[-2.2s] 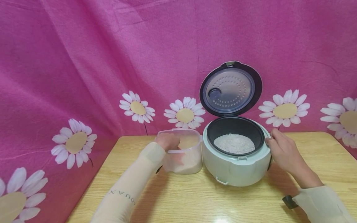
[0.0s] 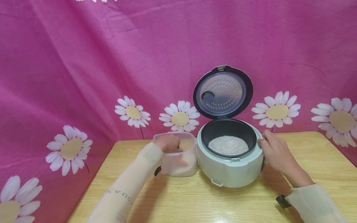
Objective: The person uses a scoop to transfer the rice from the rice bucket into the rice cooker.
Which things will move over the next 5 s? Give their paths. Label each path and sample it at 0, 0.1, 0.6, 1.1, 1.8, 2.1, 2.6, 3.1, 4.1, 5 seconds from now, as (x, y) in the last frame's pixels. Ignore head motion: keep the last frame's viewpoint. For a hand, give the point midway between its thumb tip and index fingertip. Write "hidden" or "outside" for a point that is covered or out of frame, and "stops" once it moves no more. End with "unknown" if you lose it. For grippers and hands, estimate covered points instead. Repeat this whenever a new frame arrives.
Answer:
red plastic scoop: (178, 160) (179, 159) (181, 159) (182, 159) (184, 156) (184, 154) (184, 149) (182, 145) (178, 140) (175, 132)
left hand: (180, 151) (181, 150) (182, 150) (182, 150) (183, 149) (182, 149) (180, 146) (178, 143) (171, 138) (167, 132)

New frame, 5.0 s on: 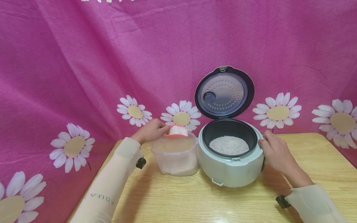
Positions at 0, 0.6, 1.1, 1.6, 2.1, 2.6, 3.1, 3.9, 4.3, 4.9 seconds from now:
red plastic scoop: (177, 131) (187, 126) (193, 127) (198, 129) (199, 128) (199, 128) (200, 126) (204, 121) stops
left hand: (169, 132) (178, 127) (183, 128) (188, 127) (193, 127) (192, 126) (193, 124) (196, 118) (198, 117) (195, 117)

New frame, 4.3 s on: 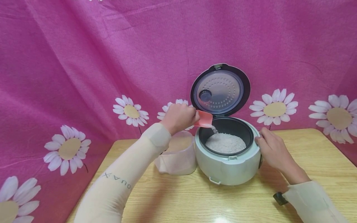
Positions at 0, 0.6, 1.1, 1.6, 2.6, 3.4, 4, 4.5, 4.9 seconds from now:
red plastic scoop: (203, 119) (201, 119) (192, 120) (187, 123) (177, 131) (172, 140) (170, 145) (170, 149) (170, 152)
left hand: (194, 116) (191, 116) (183, 117) (176, 120) (168, 129) (165, 135) (166, 140) (168, 145) (171, 146)

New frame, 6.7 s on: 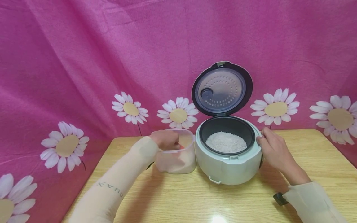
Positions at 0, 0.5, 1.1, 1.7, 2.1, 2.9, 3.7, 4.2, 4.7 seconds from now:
red plastic scoop: (175, 158) (178, 157) (180, 158) (180, 157) stops

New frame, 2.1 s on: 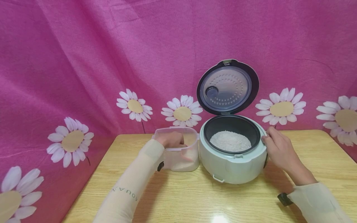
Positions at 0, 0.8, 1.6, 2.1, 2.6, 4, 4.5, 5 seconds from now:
red plastic scoop: (184, 155) (184, 155) (184, 155) (185, 155) (186, 153) (186, 144) (185, 141) (183, 140)
left hand: (184, 148) (185, 149) (185, 148) (186, 148) (185, 148) (181, 141) (178, 138) (177, 138)

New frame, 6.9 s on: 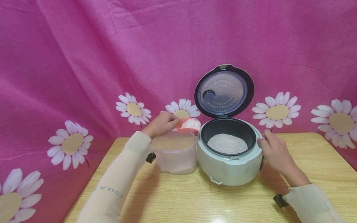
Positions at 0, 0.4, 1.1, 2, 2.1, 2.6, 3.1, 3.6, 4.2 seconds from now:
red plastic scoop: (189, 125) (197, 125) (208, 124) (217, 122) (218, 122) (218, 123) (218, 122) (215, 122) (203, 120)
left hand: (178, 125) (189, 124) (197, 123) (207, 119) (208, 119) (209, 120) (209, 119) (207, 118) (195, 117)

